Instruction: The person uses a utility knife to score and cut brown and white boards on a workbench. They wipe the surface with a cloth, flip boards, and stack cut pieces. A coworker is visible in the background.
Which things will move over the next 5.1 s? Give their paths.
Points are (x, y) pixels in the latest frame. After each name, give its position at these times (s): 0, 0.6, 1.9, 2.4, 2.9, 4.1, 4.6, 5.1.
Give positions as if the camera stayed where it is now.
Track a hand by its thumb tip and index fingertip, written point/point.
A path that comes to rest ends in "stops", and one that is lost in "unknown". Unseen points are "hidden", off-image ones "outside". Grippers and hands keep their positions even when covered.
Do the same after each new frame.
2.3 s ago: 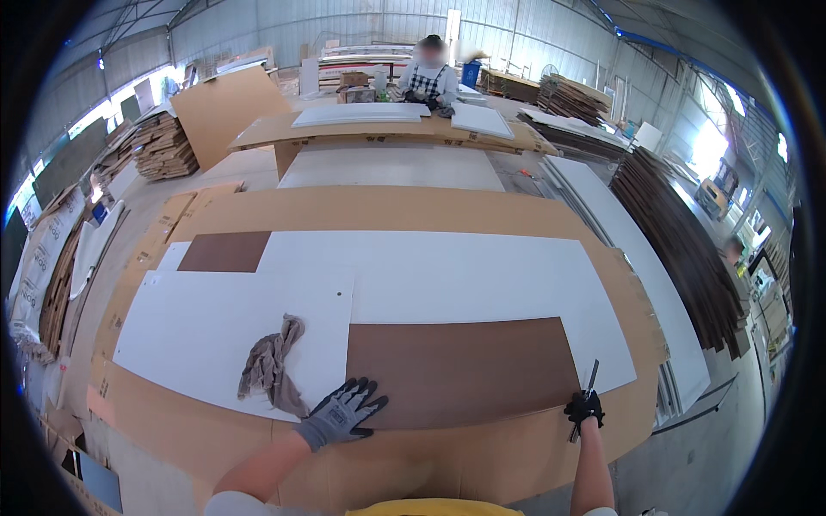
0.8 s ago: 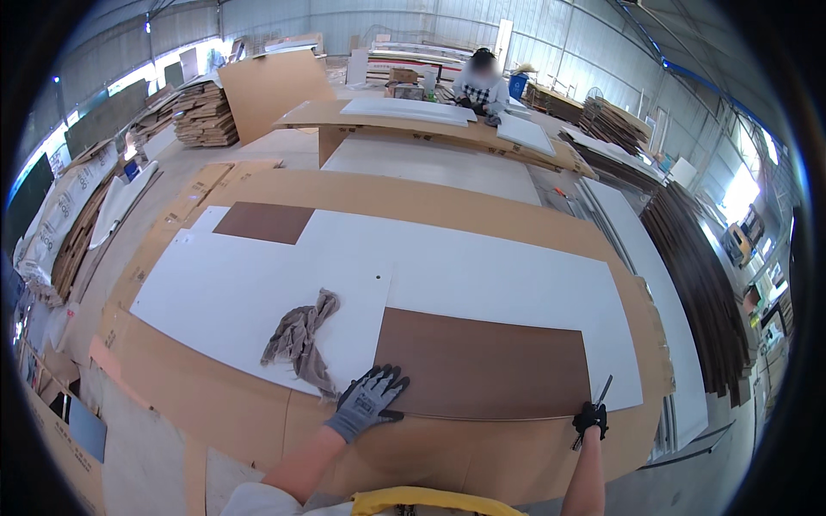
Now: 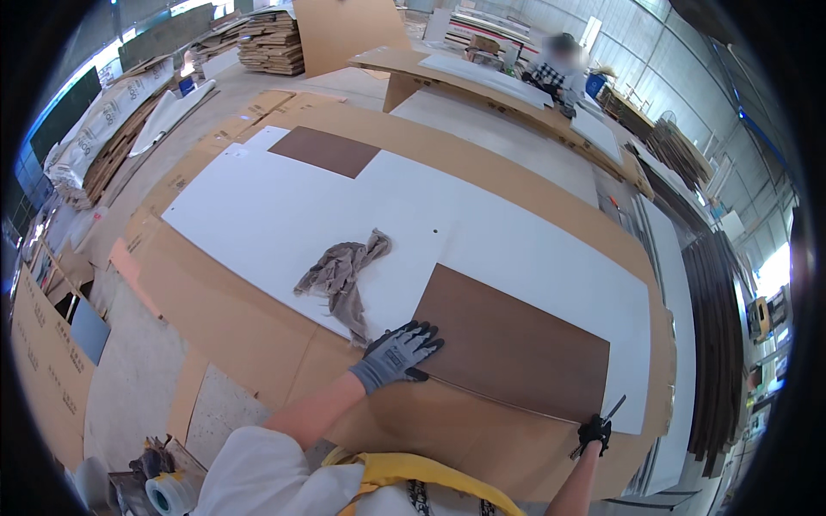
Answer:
utility knife: (600, 426) (545, 366) (549, 367) (549, 368) (549, 368) (602, 421) (591, 427) (588, 429)
left hand: (426, 376)/(439, 338) (426, 375)/(438, 339) (425, 374)/(439, 338) (424, 374)/(438, 337) (425, 375)/(437, 338) (424, 376)/(436, 339) (414, 372)/(434, 341) (396, 370)/(420, 339)
right hand: (596, 413)/(596, 418) (539, 377)/(546, 374) (539, 364)/(544, 366) (540, 364)/(544, 365) (539, 364)/(544, 364) (595, 413)/(598, 415) (588, 416)/(588, 422) (582, 419)/(585, 425)

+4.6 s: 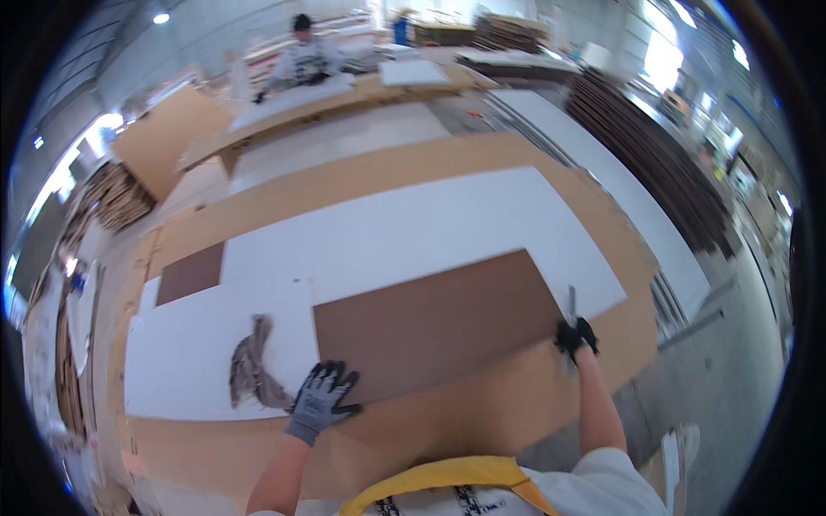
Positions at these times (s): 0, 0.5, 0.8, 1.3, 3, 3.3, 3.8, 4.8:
utility knife: (572, 328) (569, 334) (556, 342) (369, 460) outside outside outside outside
narrow brown board: (436, 326) (444, 327) (430, 330) (410, 335) (448, 351) (446, 340) (537, 380) outside
left hand: (361, 407)/(355, 373) (350, 413)/(345, 378) (356, 408)/(352, 375) (325, 414)/(340, 397) (505, 501)/(535, 477) (442, 364)/(437, 322) (464, 378)/(483, 360) outside
right hand: (560, 322)/(566, 326) (555, 329)/(563, 332) (540, 340)/(550, 332) (359, 464)/(366, 455) outside outside outside outside

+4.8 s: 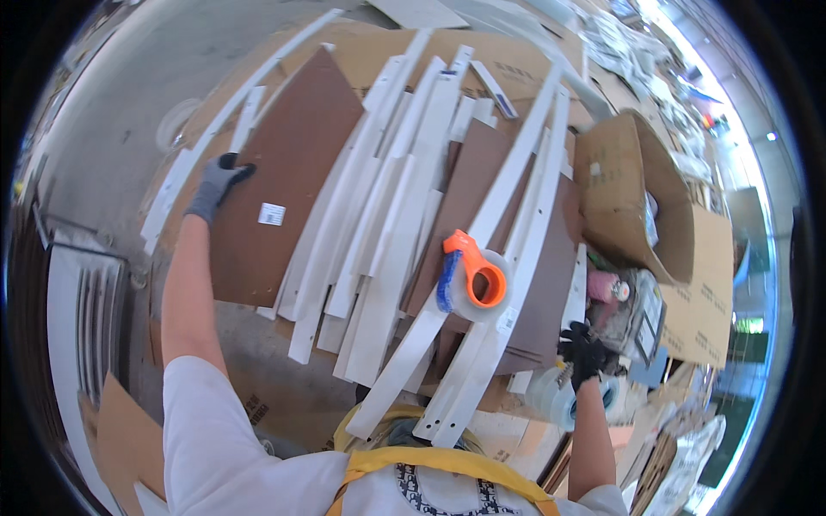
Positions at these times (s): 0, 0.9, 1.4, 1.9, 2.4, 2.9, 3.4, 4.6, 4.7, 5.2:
utility knife: (587, 346) (460, 241) (557, 288) (533, 293) (455, 364) (326, 452) (207, 504) (209, 511) (208, 508) (197, 478)
wide brown board: (510, 245) (510, 245) (501, 240) (508, 241) (501, 262) (272, 514) outside outside outside outside
bunch of long white strips: (484, 277) (412, 245) (341, 194) stops
orange tape dispenser: (472, 276) (367, 228) (282, 212) stops
left hand: (252, 169)/(241, 159) (354, 330)/(322, 288) (413, 315)/(397, 287) (439, 268)/(414, 271) (442, 312)/(419, 312) outside outside outside outside outside
right hand: (572, 328)/(570, 325) (438, 235)/(449, 229) (551, 284)/(553, 286) (535, 304)/(537, 304) (511, 243)/(515, 234) (286, 416)/(273, 381) (223, 511)/(225, 498) outside/(224, 502) (224, 515)/(223, 500) (210, 491)/(214, 477)

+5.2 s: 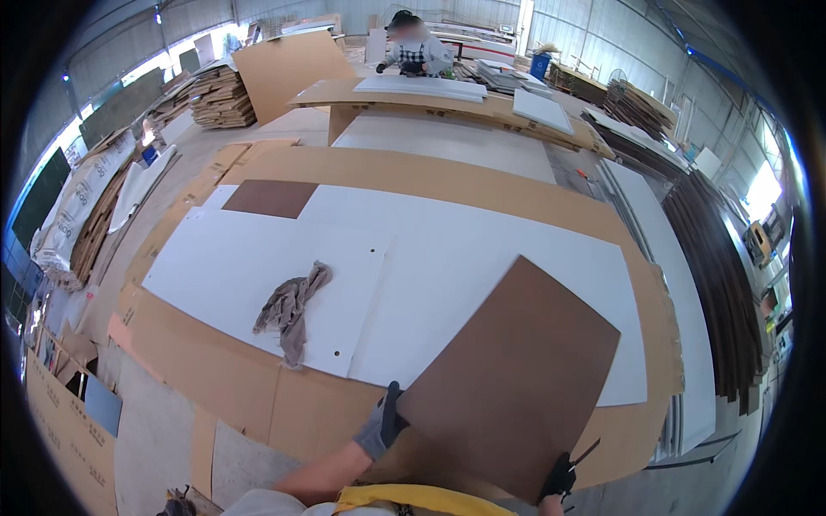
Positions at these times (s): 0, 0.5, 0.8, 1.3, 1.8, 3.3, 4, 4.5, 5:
utility knife: (574, 463) (541, 475) (568, 467) (554, 424) (558, 423) outside outside outside outside
wide brown board: (514, 381) (530, 361) (533, 355) (473, 326) (471, 324) (477, 329) stops
left hand: (398, 391)/(415, 394) (428, 424)/(439, 420) (429, 378)/(440, 390) (372, 363)/(386, 375) (371, 366)/(381, 389) outside outside outside outside
right hand: (564, 454)/(556, 458) (563, 449)/(550, 452) (594, 441)/(582, 444) (562, 397)/(555, 405) (557, 398)/(551, 408) outside outside outside outside

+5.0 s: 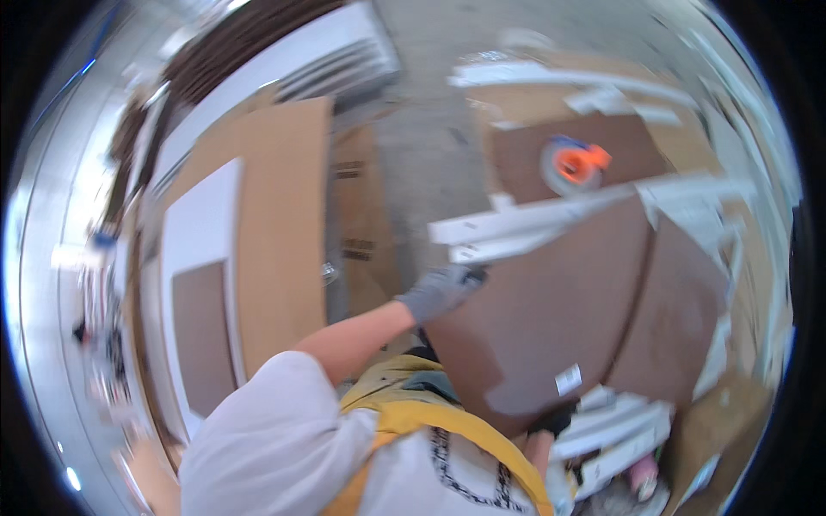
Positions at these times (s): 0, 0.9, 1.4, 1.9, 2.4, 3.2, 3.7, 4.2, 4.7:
utility knife: (604, 371) (452, 151) (297, 103) (234, 150) (224, 154) (223, 150) (222, 152) (219, 155) (232, 141)
brown board with white label: (542, 316) (313, 196) (241, 190) (206, 224) (199, 225) (209, 220) (208, 226) (201, 227) (221, 216)
left hand: (474, 283)/(465, 280) (279, 293)/(291, 297) (255, 250)/(264, 248) (236, 259)/(245, 251) (236, 263)/(244, 253) (236, 254)/(250, 245) (239, 257)/(251, 249) (239, 259)/(253, 255) (225, 420)/(225, 443)
right hand: (575, 396)/(567, 385) (426, 159)/(439, 166) (292, 120)/(312, 117) (234, 159)/(246, 156) (221, 161)/(230, 168) (216, 171)/(227, 161) (219, 166)/(235, 153) (214, 169)/(230, 157) (228, 155)/(242, 143)

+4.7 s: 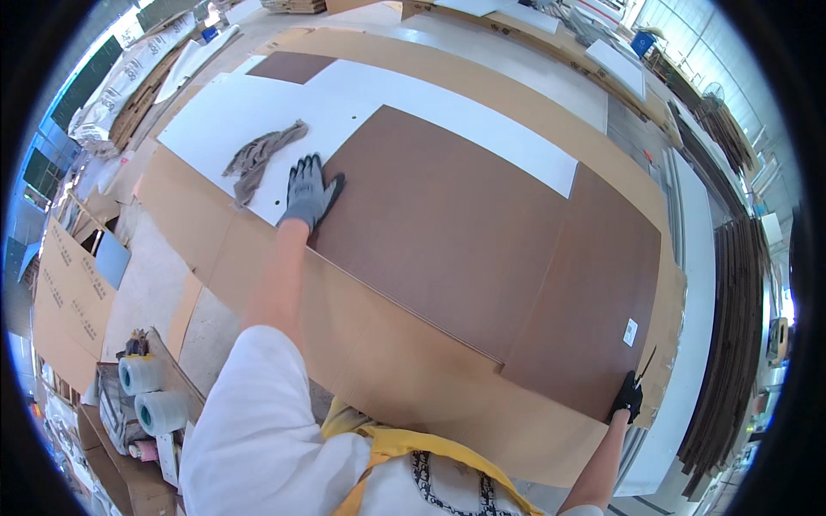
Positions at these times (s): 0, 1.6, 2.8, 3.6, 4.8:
utility knife: (639, 378) (628, 388) (627, 403) (618, 401) (631, 408)
brown board with white label: (591, 294) (595, 313) (589, 295) (599, 304) (595, 295)
left hand: (342, 180)/(317, 156) (592, 318)/(599, 297) (239, 301)/(225, 297) (501, 352)/(501, 362) (518, 367)/(518, 373)
right hand: (631, 368)/(629, 380) (620, 386)/(614, 391) (621, 393)/(613, 400) (616, 389)/(606, 403) (628, 391)/(621, 405)

